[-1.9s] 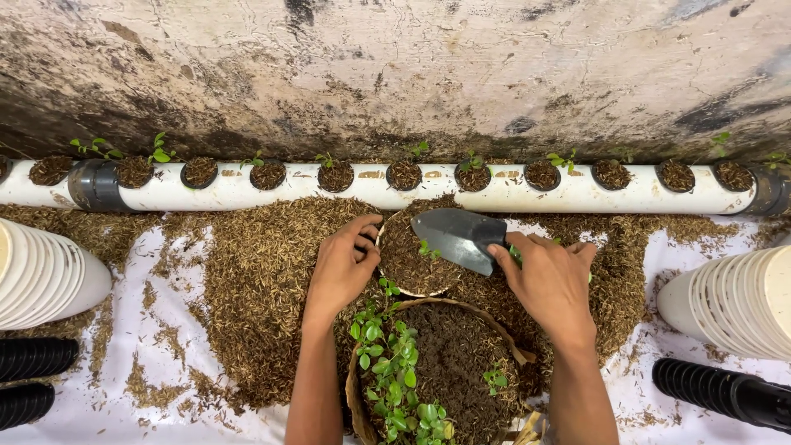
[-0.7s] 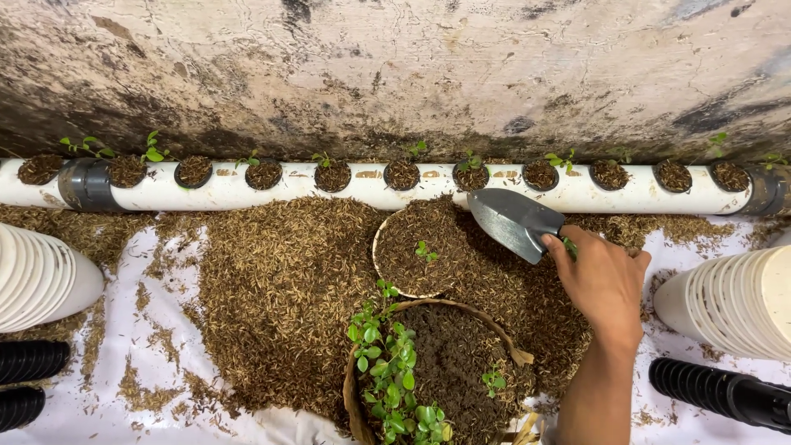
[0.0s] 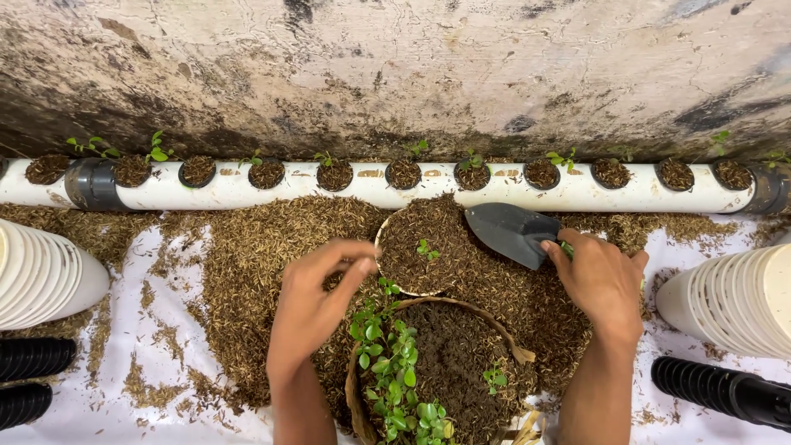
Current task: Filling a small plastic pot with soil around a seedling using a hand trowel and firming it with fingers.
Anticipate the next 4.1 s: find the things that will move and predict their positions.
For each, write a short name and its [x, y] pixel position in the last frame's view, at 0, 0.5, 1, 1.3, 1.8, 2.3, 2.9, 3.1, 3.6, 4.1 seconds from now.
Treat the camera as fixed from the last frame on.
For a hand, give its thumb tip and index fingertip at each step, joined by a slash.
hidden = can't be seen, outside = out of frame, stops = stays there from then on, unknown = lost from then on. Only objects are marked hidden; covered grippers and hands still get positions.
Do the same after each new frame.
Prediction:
hand trowel with green handle: [523, 236] [535, 235] [517, 241] [520, 224] [519, 193] [495, 217] [466, 222] [476, 218] [475, 264] [469, 264]
left hand: [366, 261]/[378, 251] [374, 257]/[377, 228] [373, 245]/[383, 219] [377, 268]/[378, 229] [382, 242]/[381, 218] [383, 252]/[380, 228] [385, 272]/[382, 224] [381, 266]/[380, 220] [376, 279]/[379, 229] [374, 268]/[381, 221]
right hand: [546, 246]/[556, 243] [581, 253]/[557, 245] [534, 254]/[539, 253] [539, 242]/[550, 239] [540, 216]/[540, 214] [515, 262]/[512, 241] [493, 236]/[502, 229] [502, 234]/[510, 228] [511, 269]/[502, 254] [507, 274]/[501, 258]

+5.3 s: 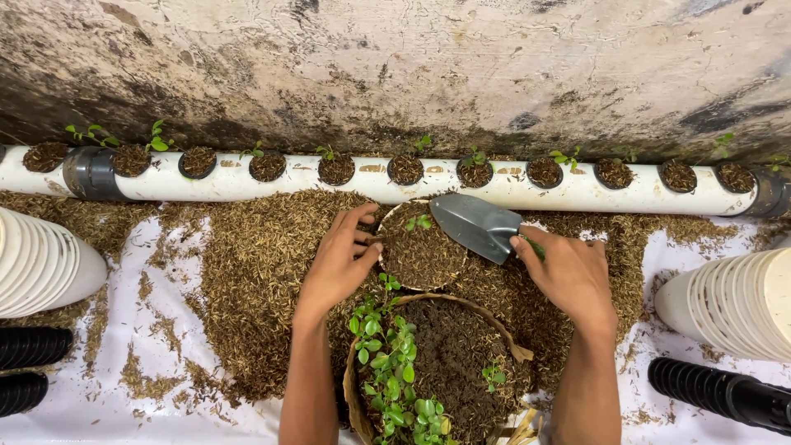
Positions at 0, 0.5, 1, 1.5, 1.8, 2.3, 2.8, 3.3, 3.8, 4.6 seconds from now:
hand trowel with green handle: [486, 230] [482, 228] [478, 224] [476, 226] [476, 230] [477, 225] [470, 229] [467, 229] [471, 224] [477, 222]
left hand: [374, 251]/[374, 209] [383, 276]/[377, 214] [374, 282]/[376, 213] [377, 278]/[368, 215] [377, 262]/[364, 205] [372, 271]/[378, 231] [379, 249]/[378, 214] [373, 251]/[375, 219] [377, 263]/[368, 213] [379, 259]/[369, 210]
right hand: [516, 243]/[523, 235] [511, 240]/[513, 232] [507, 235]/[515, 232] [501, 236]/[508, 232] [499, 240]/[509, 237] [502, 235]/[510, 233] [494, 238]/[502, 238] [495, 239]/[503, 237] [497, 232]/[503, 235] [504, 231]/[513, 234]

